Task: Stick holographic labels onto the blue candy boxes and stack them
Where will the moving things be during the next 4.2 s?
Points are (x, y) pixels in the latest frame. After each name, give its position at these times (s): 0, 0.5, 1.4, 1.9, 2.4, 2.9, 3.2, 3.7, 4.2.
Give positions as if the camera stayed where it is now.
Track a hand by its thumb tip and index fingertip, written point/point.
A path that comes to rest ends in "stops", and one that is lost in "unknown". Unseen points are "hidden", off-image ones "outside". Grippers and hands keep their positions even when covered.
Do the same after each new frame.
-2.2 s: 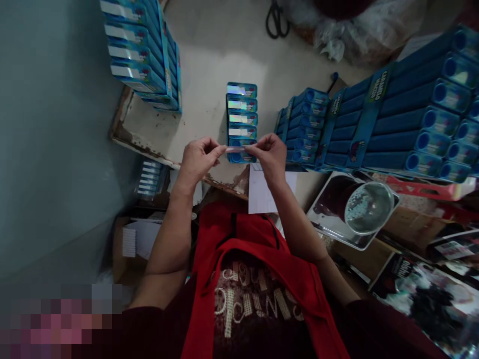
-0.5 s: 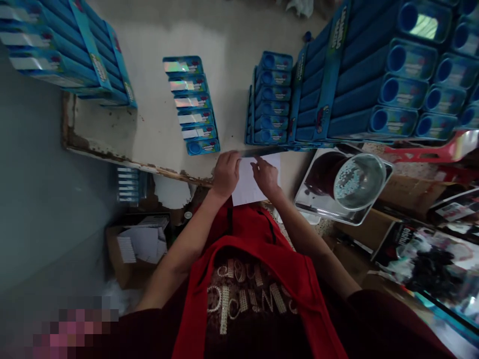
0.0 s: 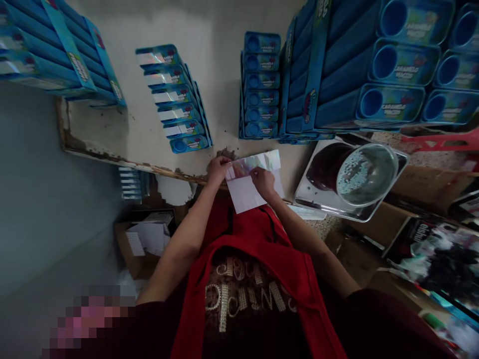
bundle of six blue candy boxes: (173, 99) (173, 99) (173, 99) (173, 99) (173, 99) (173, 99) (173, 99) (173, 112) outside
holographic label strip: hidden hidden (223, 179) (210, 168) (180, 145) (186, 145) (189, 145) hidden hidden
left hand: (230, 164)/(231, 162) (227, 164)/(229, 162) (215, 161)/(222, 162) (200, 170)/(200, 171) (167, 140)/(167, 148) (176, 140)/(175, 150) unknown
right hand: (250, 172)/(248, 172) (236, 170)/(230, 161) (229, 180)/(237, 184) (209, 168)/(221, 169) (183, 138)/(192, 145) (191, 139)/(207, 136) (188, 141)/(209, 131) (165, 133)/(183, 126) outside

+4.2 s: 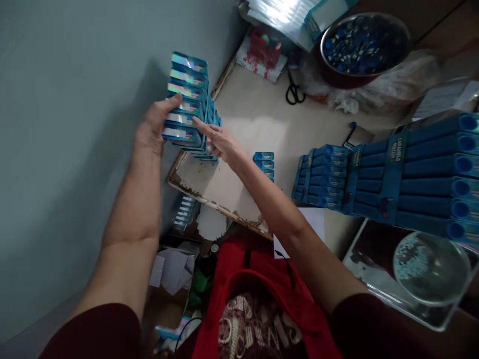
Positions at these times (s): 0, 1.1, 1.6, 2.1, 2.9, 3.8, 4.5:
bundle of six blue candy boxes: (187, 100) (172, 116) stops
left hand: (180, 92)/(191, 104) (255, 153)/(252, 159) (255, 149)/(252, 157) (253, 155)/(251, 158) (290, 209)/(290, 206) (283, 217)/(281, 213) (289, 215)/(289, 210)
right hand: (193, 119)/(198, 126) (265, 154)/(271, 148) (265, 155)/(269, 147) (263, 150)/(271, 151) (290, 227)/(288, 213) (288, 214)/(284, 207) (310, 233)/(312, 234)

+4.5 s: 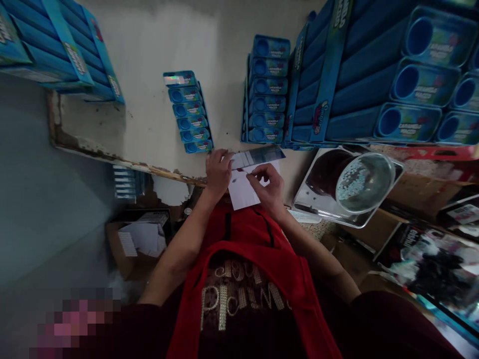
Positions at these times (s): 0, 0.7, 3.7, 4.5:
holographic label strip: (245, 173) (224, 159) (180, 96) (180, 96)
holographic label strip: hidden hidden (186, 117) (179, 110)
left hand: (235, 161)/(235, 156) (223, 160)/(218, 161) (181, 115)/(182, 127) (179, 109)/(170, 113)
right hand: (249, 175)/(252, 175) (227, 155)/(236, 157) (166, 75)/(188, 96) (188, 104)/(195, 104)

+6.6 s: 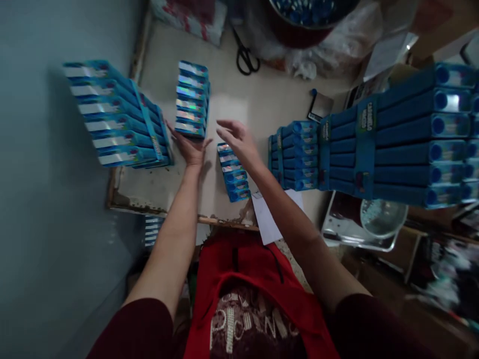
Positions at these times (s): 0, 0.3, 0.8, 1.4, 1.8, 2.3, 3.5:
white sheet of holographic labels: (276, 214) (282, 214) (282, 215) (281, 225) (276, 225) (276, 225) (279, 215)
left hand: (209, 135)/(176, 122) (217, 199)/(213, 197) (272, 210)/(272, 206) (266, 209)/(265, 205) (264, 208)/(264, 205) (266, 208)/(267, 206) (274, 196)/(275, 191)
right hand: (217, 127)/(216, 125) (285, 210)/(285, 209) (283, 197)/(287, 197) (283, 211)/(277, 205) (275, 209)/(264, 203) (275, 208)/(266, 204) (297, 215)/(294, 215)

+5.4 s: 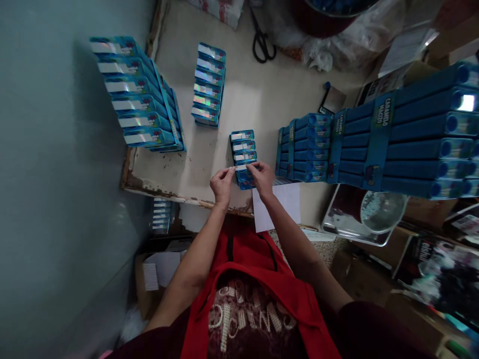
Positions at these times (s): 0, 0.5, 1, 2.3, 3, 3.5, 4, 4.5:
white sheet of holographic labels: (277, 206) (277, 206) (277, 206) (277, 206) (286, 207) (280, 211) (281, 215) (286, 209)
holographic label strip: hidden hidden (249, 188) (244, 176) stops
left hand: (233, 167)/(233, 169) (235, 166)/(231, 171) (242, 185)/(241, 184) (238, 177)/(234, 178) (284, 189)/(284, 183) (285, 192)/(279, 192) (284, 194)/(281, 195) (290, 187)/(285, 189)
right hand: (247, 163)/(247, 167) (245, 163)/(254, 166) (247, 162)/(256, 169) (248, 171)/(259, 169) (281, 207)/(277, 199) (294, 200)/(289, 192) (291, 201)/(283, 193) (305, 210)/(304, 211)

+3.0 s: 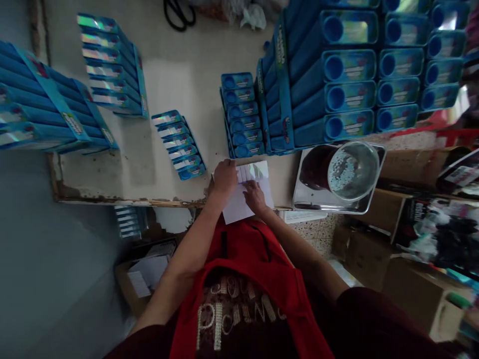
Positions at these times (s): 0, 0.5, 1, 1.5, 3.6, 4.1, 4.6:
bundle of six blue candy boxes: (180, 146) (180, 146) (180, 146) (180, 146) (161, 129) (57, 17) (69, 32)
white sheet of holographic labels: (247, 190) (242, 196) (244, 200) (240, 192) (232, 193) stops
left hand: (237, 171)/(238, 165) (245, 175)/(241, 176) (243, 177)/(241, 179) (238, 167)/(238, 171) (148, 127)/(150, 119) (53, 27)/(37, 22) (233, 183)/(231, 169)
right hand: (245, 191)/(240, 185) (254, 182)/(250, 175) (253, 183)/(245, 177) (249, 188)/(252, 191) unknown

